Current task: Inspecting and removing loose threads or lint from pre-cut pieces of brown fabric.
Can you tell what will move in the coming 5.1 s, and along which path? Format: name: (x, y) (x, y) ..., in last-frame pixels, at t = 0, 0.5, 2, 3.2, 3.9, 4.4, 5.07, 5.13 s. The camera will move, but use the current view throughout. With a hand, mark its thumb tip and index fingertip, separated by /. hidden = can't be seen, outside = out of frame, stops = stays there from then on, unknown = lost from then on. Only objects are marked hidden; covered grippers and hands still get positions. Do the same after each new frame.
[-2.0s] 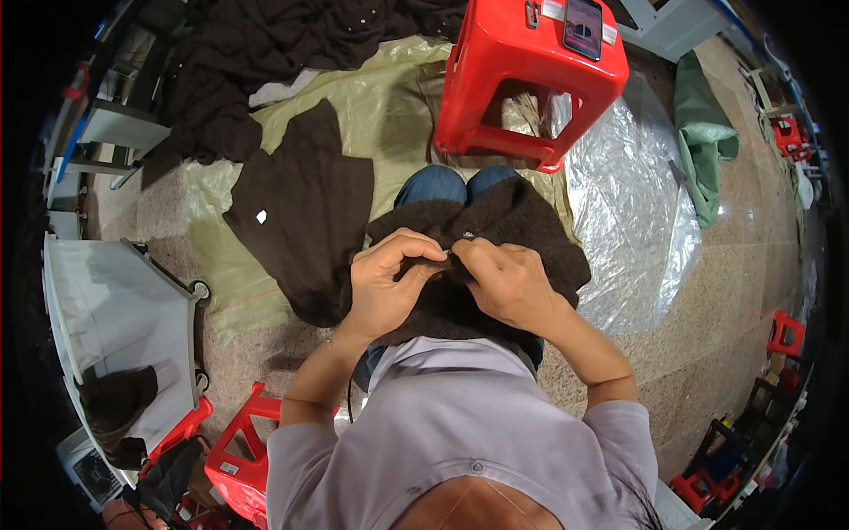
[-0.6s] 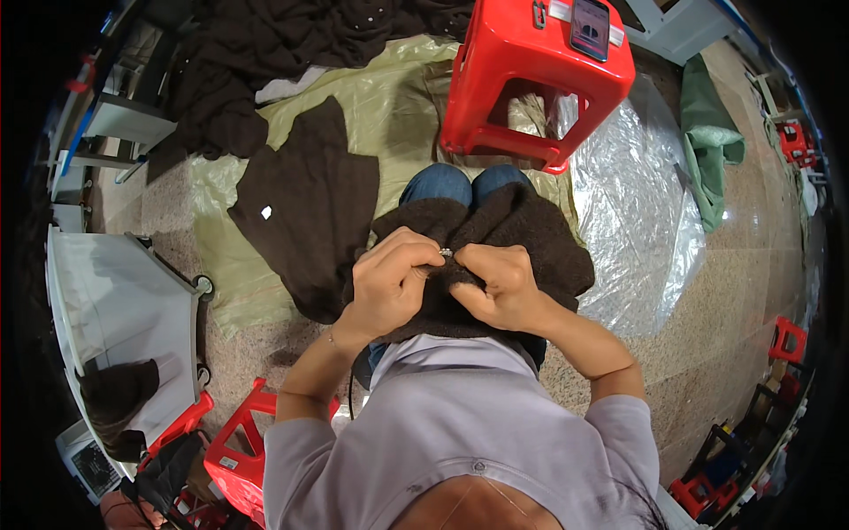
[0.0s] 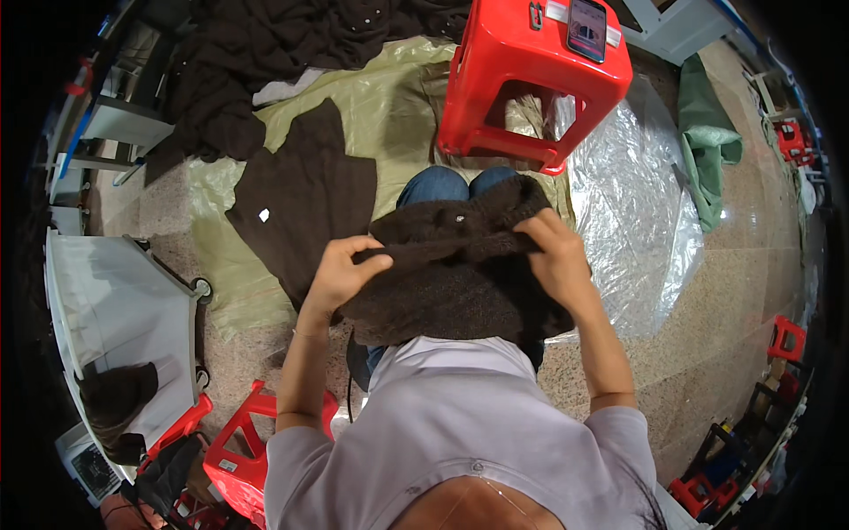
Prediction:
dark brown knit cardigan: (458, 272) (470, 273) (491, 250) (491, 254) (480, 260) (458, 279) stops
left hand: (388, 257)/(387, 250) (439, 236)/(443, 232) (460, 243)/(464, 234) (460, 241)/(464, 231) (437, 229)/(442, 217) (430, 252)/(429, 239) (434, 248)/(436, 235) (434, 248)/(436, 235)
right hand: (538, 248)/(521, 230) (465, 243)/(463, 222) (602, 27)/outside (610, 49)/(595, 33) (472, 236)/(462, 202) (449, 237)/(453, 235) (441, 226)/(445, 227) (440, 226)/(444, 227)

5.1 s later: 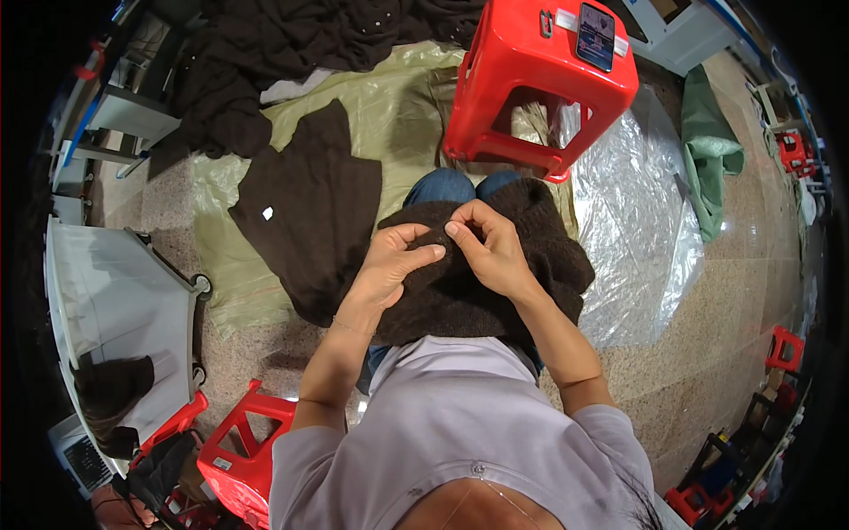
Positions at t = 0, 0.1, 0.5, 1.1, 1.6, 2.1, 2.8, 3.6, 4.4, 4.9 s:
dark brown knit cardigan: (464, 278) (464, 278) (468, 279) (499, 264) (474, 267) (467, 267) (482, 246) (476, 242) (467, 276) (465, 276)
left hand: (442, 249)/(443, 237) (441, 249)/(443, 236) (429, 235)/(426, 224) (415, 229)/(419, 218) (374, 228)/(379, 221) (408, 228)/(421, 226) (454, 252)/(454, 241) (438, 264)/(440, 260) (439, 262)/(442, 252) (443, 254)/(444, 248)
right hand: (449, 227)/(453, 229) (448, 227)/(452, 228) (440, 235)/(445, 230) (432, 239)/(435, 231) (509, 268)/(510, 245) (535, 263)/(534, 248) (481, 266)/(472, 255) (452, 281)/(471, 280) (460, 237)/(464, 242) (454, 237)/(460, 244)

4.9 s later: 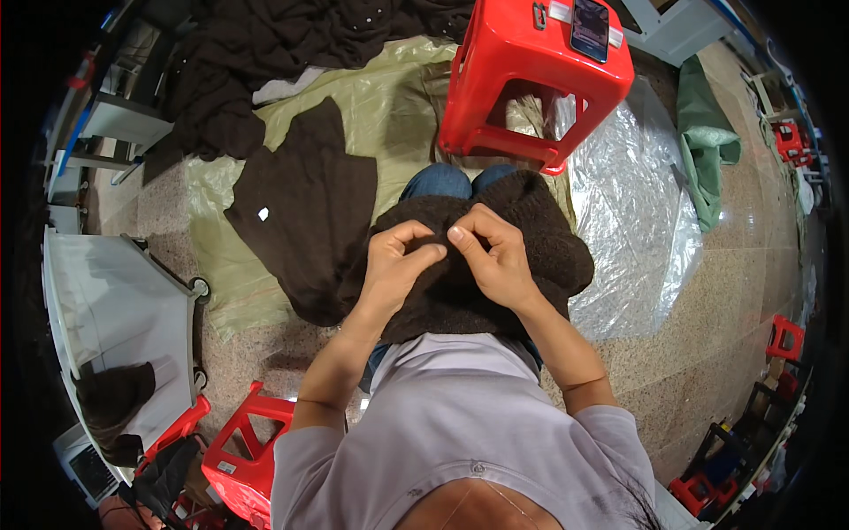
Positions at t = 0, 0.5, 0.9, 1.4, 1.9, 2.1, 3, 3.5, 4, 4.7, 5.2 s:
dark brown knit cardigan: (464, 272) (472, 260) (481, 260) (485, 239) (479, 238) (477, 234) (468, 248) (275, 321) outside hidden hidden
left hand: (442, 250)/(442, 244) (375, 236)/(383, 222) (414, 223)/(426, 220) (447, 247)/(450, 234) (444, 257)/(447, 252) (438, 249)/(440, 245) (454, 326)/(471, 248) (242, 378)/(189, 305) (273, 245)/(274, 238) (358, 281)/(338, 285) (334, 291)/(328, 291)
right hand: (452, 233)/(458, 240) (521, 250)/(518, 228) (543, 263)/(542, 239) (477, 263)/(469, 252) (461, 279)/(471, 265) (456, 268)/(457, 255) (495, 263)/(495, 212) (272, 275)/(255, 251) unknown

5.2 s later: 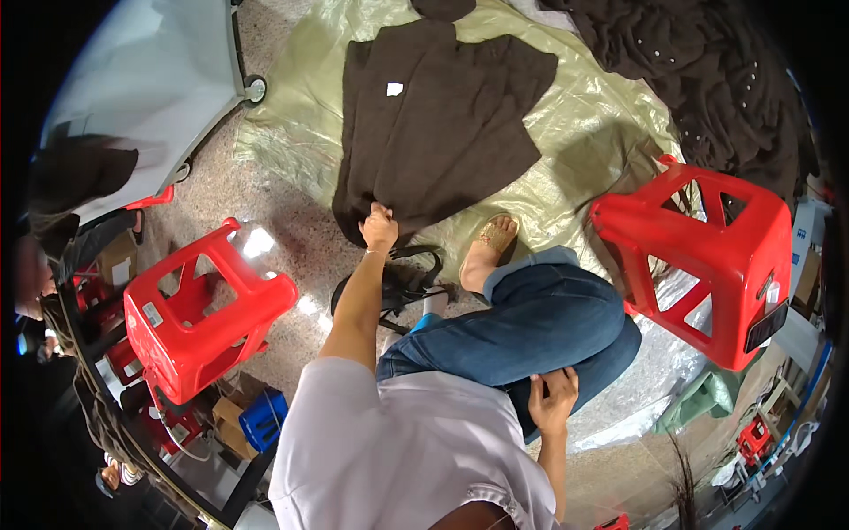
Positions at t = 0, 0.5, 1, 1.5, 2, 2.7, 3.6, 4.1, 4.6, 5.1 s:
dark brown knit cardigan: (431, 130) (424, 124) (376, 160) (518, 303) (615, 403) (551, 351) (620, 481) (616, 450) (617, 443) (608, 441)
left hand: (389, 217)/(384, 211) (388, 217)/(375, 232) (425, 223)/(416, 203) (532, 300)/(555, 272) (525, 498)/(567, 482) (535, 282)/(566, 282) (569, 453)/(587, 449) (559, 380)/(571, 378) (597, 385)/(603, 378) (577, 411)/(586, 404)
right hand: (536, 374)/(539, 380) (540, 382)/(541, 378) (549, 330)/(552, 331) (582, 375)/(571, 357) (718, 529)/outside (568, 419)/(576, 418) (531, 507)/(532, 505) (537, 436)/(548, 433) (561, 438)/(583, 448) (571, 426)/(586, 432)

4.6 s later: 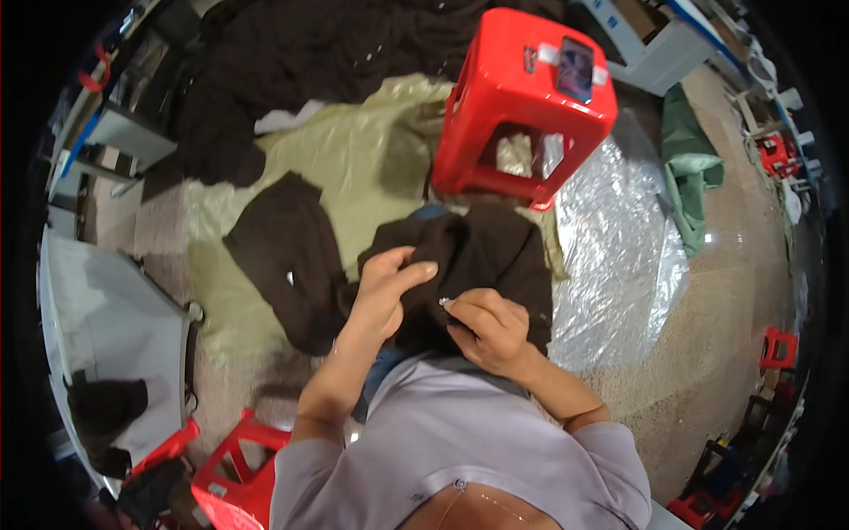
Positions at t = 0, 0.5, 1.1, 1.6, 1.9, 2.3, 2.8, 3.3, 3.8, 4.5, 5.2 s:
dark brown knit cardigan: (464, 272) (451, 278) (449, 276) (444, 291) (440, 292) (438, 292) (440, 292) (442, 293) (442, 293) (448, 284) (453, 288)
left hand: (428, 265)/(431, 257) (426, 291)/(428, 281) (419, 297)/(418, 293) (384, 295)/(389, 285) (398, 284)/(402, 279) (409, 294)/(409, 284) (410, 290)/(410, 280) (413, 292)/(411, 279) (417, 302)/(417, 287) (403, 274)/(403, 265) (367, 272)/(377, 267)
right hand: (454, 321)/(450, 304) (448, 306)/(442, 294) (442, 306)/(451, 306) (488, 261)/(489, 250) (417, 291)/(414, 271) (418, 281)/(425, 284) (421, 269)/(428, 277) (420, 274)/(427, 279) (420, 278)/(429, 285) (414, 281)/(419, 282) (481, 302)/(487, 287)

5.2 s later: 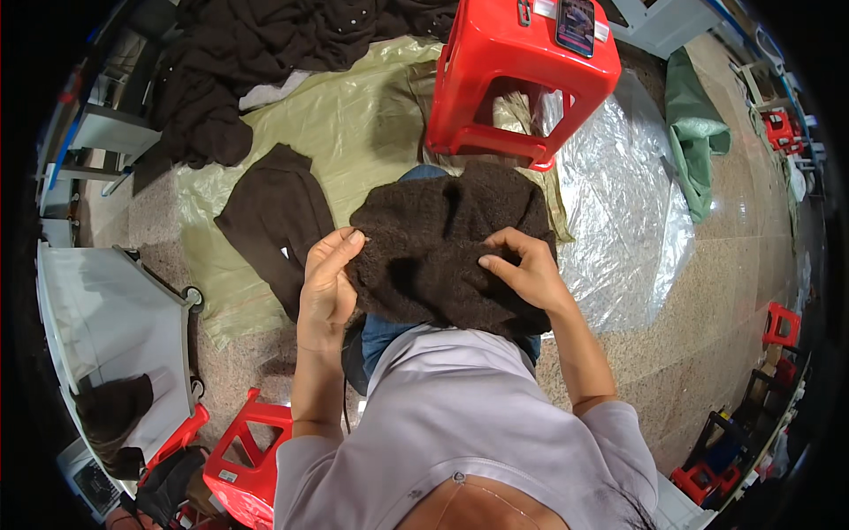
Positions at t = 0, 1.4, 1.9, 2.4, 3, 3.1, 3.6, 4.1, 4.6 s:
left hand: (356, 236)/(367, 230) (410, 262)/(410, 258) (363, 257)/(371, 254) (413, 267)/(414, 255) (399, 241)/(398, 228) (393, 243)/(393, 229) (346, 240)/(358, 229) (381, 236)/(392, 234) (422, 257)/(420, 244)
right hand: (482, 264)/(488, 248) (431, 271)/(436, 268) (489, 210)/(487, 201) (418, 233)/(425, 238) (410, 242)/(418, 244) (409, 247)/(418, 248) (513, 249)/(501, 228) (526, 256)/(516, 241) (446, 269)/(438, 256)

